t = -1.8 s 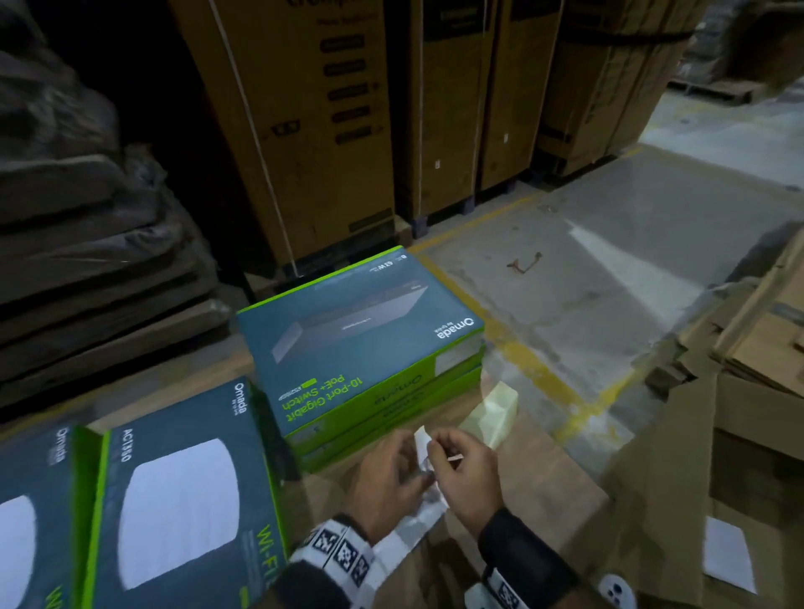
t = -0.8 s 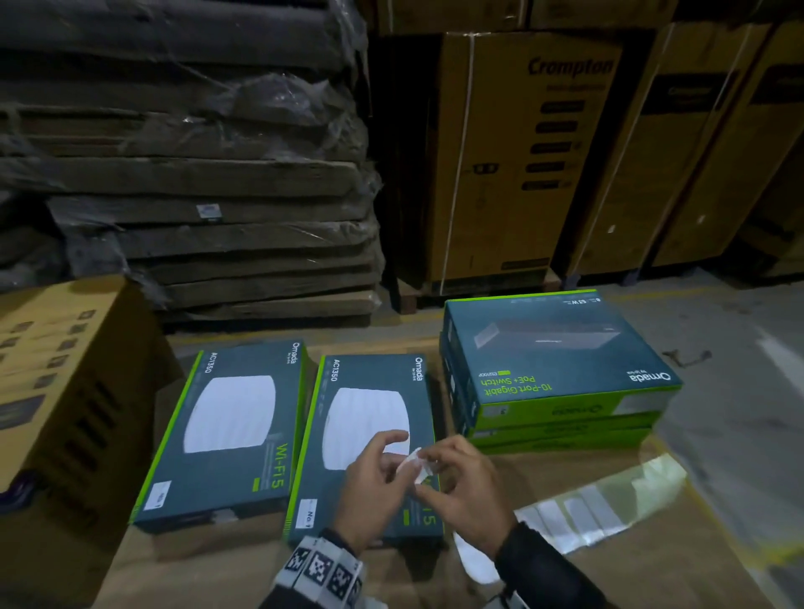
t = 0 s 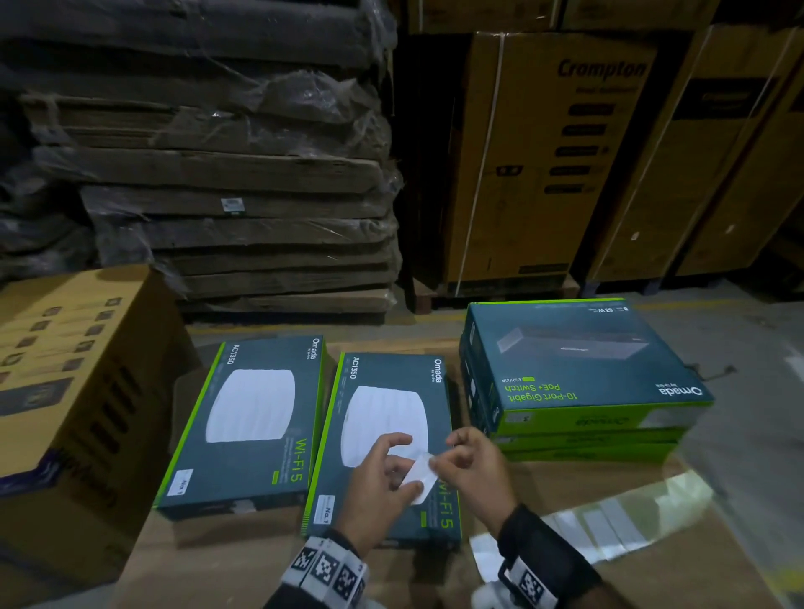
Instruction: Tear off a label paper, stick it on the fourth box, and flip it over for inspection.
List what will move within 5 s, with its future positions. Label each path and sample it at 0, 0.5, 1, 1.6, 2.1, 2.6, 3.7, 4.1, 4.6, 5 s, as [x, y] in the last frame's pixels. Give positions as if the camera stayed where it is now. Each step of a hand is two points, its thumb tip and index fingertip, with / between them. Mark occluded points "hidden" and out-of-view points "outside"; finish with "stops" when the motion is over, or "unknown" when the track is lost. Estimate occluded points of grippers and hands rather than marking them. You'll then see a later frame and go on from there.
teal Omada Wi-Fi 5 box: [383, 429] [383, 429] [388, 439] [402, 415] [409, 402] [382, 400] [390, 407] stops
white adhesive label: [421, 477] [443, 490] [442, 503] [480, 437] [491, 364] [409, 364] [403, 359] stops
left hand: [419, 487]/[413, 445] [346, 528]/[316, 506] [354, 522]/[319, 514] [371, 478]/[328, 380] [355, 431]/[317, 356] [352, 390]/[358, 312] [391, 329]/[393, 334] [398, 343]/[398, 341] [395, 335]/[388, 342] [394, 332]/[387, 342]
right hand: [432, 464]/[448, 449] [444, 486]/[453, 488] [440, 505]/[452, 500] [479, 434]/[485, 432] [490, 345]/[499, 352] [402, 364]/[396, 342] [394, 367]/[392, 329] [395, 372]/[395, 333] [406, 373]/[424, 339] [406, 381]/[435, 343]

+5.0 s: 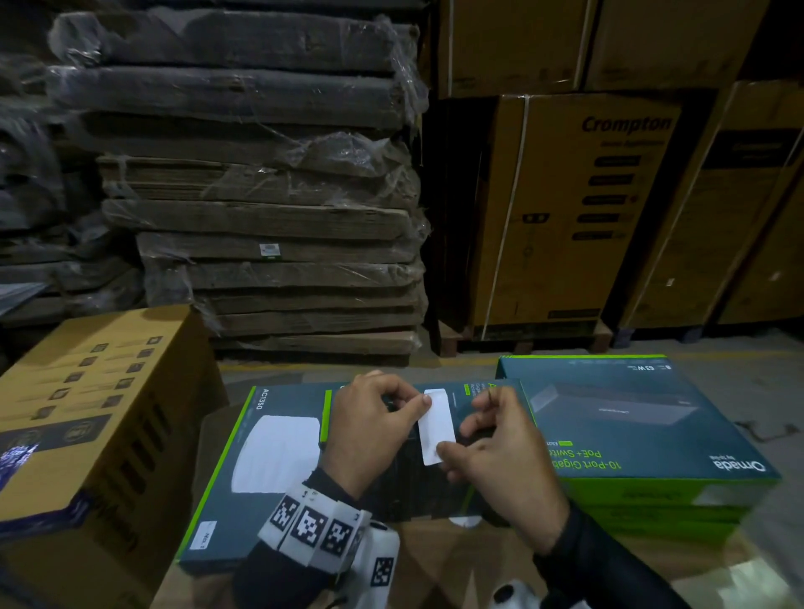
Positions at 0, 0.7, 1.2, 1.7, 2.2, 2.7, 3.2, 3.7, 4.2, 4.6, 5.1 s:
left hand: [427, 394]/[420, 404] [427, 397]/[418, 406] [431, 403]/[421, 414] [434, 402]/[416, 405] [438, 403]/[414, 404] [437, 404]/[415, 408] [434, 405]/[415, 410] [418, 413]/[406, 409] [418, 409]/[406, 408] stops
right hand: [440, 447]/[470, 409] [435, 451]/[466, 410] [437, 459]/[465, 417] [431, 463]/[460, 417] [436, 469]/[470, 403] [429, 453]/[472, 392] [442, 431]/[473, 390] [425, 472]/[437, 429] [437, 468]/[436, 432] [443, 463]/[432, 425] [427, 469]/[423, 423]

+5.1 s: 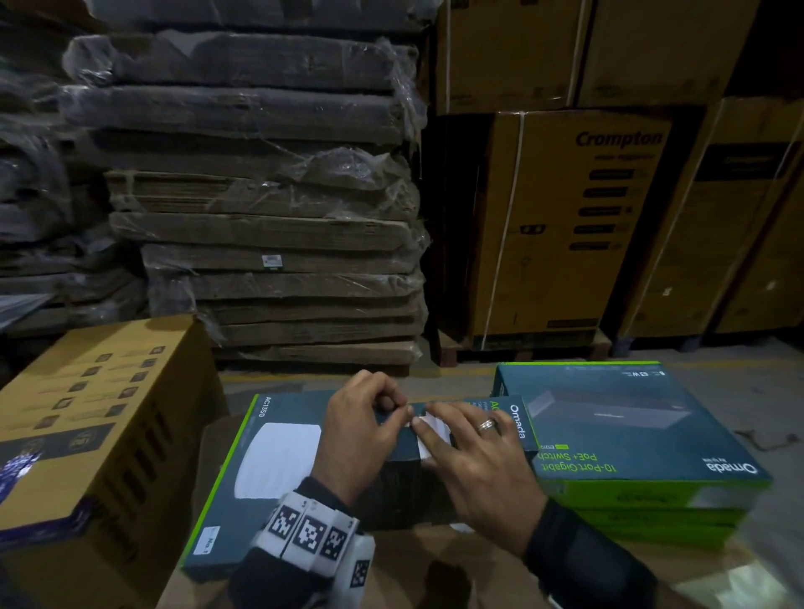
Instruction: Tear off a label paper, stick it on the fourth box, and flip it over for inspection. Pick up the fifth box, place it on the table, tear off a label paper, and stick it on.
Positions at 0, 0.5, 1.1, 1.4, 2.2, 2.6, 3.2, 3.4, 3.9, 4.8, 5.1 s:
teal Omada Wi-Fi 5 box: [410, 471] [425, 475] [410, 444] [356, 418] [265, 438] [269, 450] [274, 457] stops
white adhesive label: [431, 437] [434, 443] [420, 459] [343, 454] [240, 495] [236, 534] [248, 549] [250, 552] [245, 552] [246, 555] [244, 559]
left hand: [413, 409]/[406, 410] [423, 445]/[407, 394] [371, 484]/[370, 409] [298, 472]/[294, 399] [203, 515]/[204, 458] [211, 551]/[197, 499] [203, 560]/[193, 497] [200, 561]/[198, 499] [211, 557]/[194, 505] [188, 530]/[191, 536] [191, 530]/[186, 533]
right hand: [427, 469]/[423, 425] [460, 467]/[467, 404] [458, 480]/[465, 404] [386, 457]/[394, 391] [301, 510]/[287, 455] [285, 506]/[340, 456] [324, 503]/[327, 484] [324, 511]/[323, 489] [325, 518]/[323, 489] [323, 509]/[321, 527] [315, 510]/[329, 526]

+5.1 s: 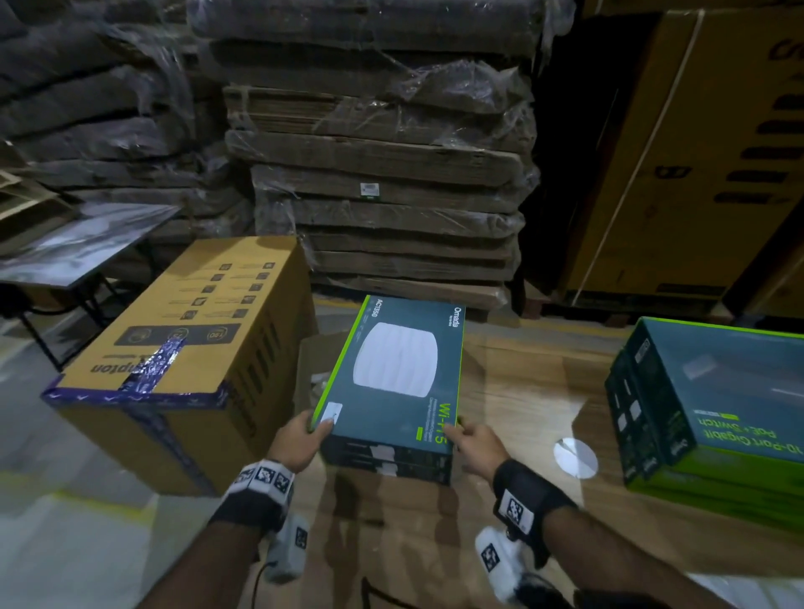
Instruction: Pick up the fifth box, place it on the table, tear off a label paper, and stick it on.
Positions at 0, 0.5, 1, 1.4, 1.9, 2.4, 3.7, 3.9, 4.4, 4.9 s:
teal Omada PoE switch box: [729, 396] [729, 396] [729, 396] [711, 397] [698, 386] [640, 335] [563, 313] [596, 321] [585, 319] [576, 343]
left hand: [330, 420]/[323, 421] [440, 372]/[424, 343] [673, 393]/[655, 367] [717, 410]/[678, 407] [681, 370]/[666, 346] [599, 307]/[573, 288] [546, 331]/[500, 278] [665, 370]/[654, 264] [586, 369]/[548, 264] [540, 313]/[526, 275]
right hand: [438, 425]/[448, 442] [539, 405]/[521, 387] outside/[786, 373] outside outside outside [706, 352]/[755, 264] [692, 357]/[689, 266] outside/[767, 282] [764, 333]/[746, 309]

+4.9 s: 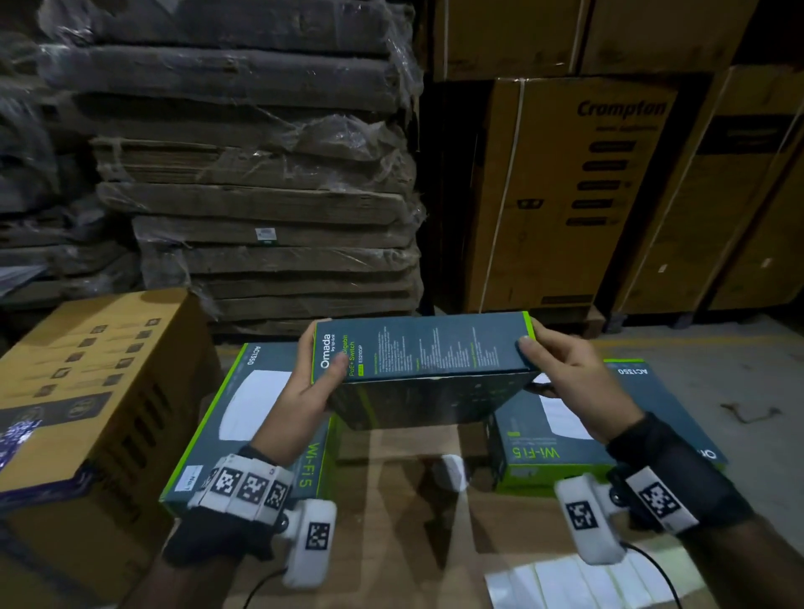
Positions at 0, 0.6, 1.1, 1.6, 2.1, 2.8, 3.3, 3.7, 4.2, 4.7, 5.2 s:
teal Omada PoE switch box: [423, 367] [420, 424] [419, 442] [417, 453] stops
strip of labels on backing paper: [597, 583] [597, 583] [597, 583] [597, 583] [597, 583] [654, 569] [640, 589] [632, 591] [624, 586] [616, 587] [613, 585]
left hand: [343, 349]/[325, 316] [359, 433]/[342, 388] [360, 510]/[350, 470] [365, 532]/[355, 503] [502, 557]/[497, 562] outside/[585, 558] outside/[594, 538] [587, 604]/[583, 554] [593, 605]/[587, 567] outside/[581, 568] outside/[581, 567]
right hand: [521, 342]/[506, 323] [500, 427]/[505, 389] [487, 513]/[496, 467] [496, 530]/[500, 495] [591, 588]/[580, 576] [652, 588]/[665, 568] [643, 608]/[654, 577] outside outside outside outside

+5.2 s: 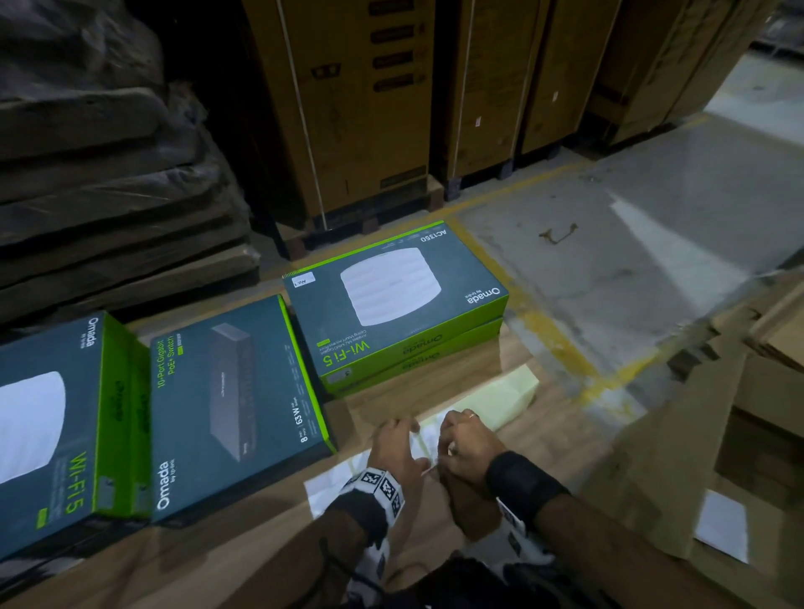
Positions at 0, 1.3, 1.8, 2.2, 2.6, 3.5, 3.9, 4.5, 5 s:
strip of labels on backing paper: [427, 439] [429, 424] [396, 444] [411, 456] [415, 453] [432, 470] [430, 467] [418, 459] [402, 453]
left hand: [428, 459]/[416, 428] [423, 436]/[432, 463] [432, 450]/[433, 461] [426, 464]/[424, 474] [423, 465]/[426, 486] [430, 434]/[410, 448] [427, 449]/[430, 441] [408, 437]/[404, 432] [415, 415]/[417, 414]
right hand: [442, 456]/[443, 462] [436, 451]/[440, 456] [428, 458]/[432, 470] [435, 472]/[437, 482] [434, 470]/[436, 481] [456, 450]/[449, 444] [445, 451]/[444, 434] [448, 442]/[453, 426] [422, 409]/[412, 404]

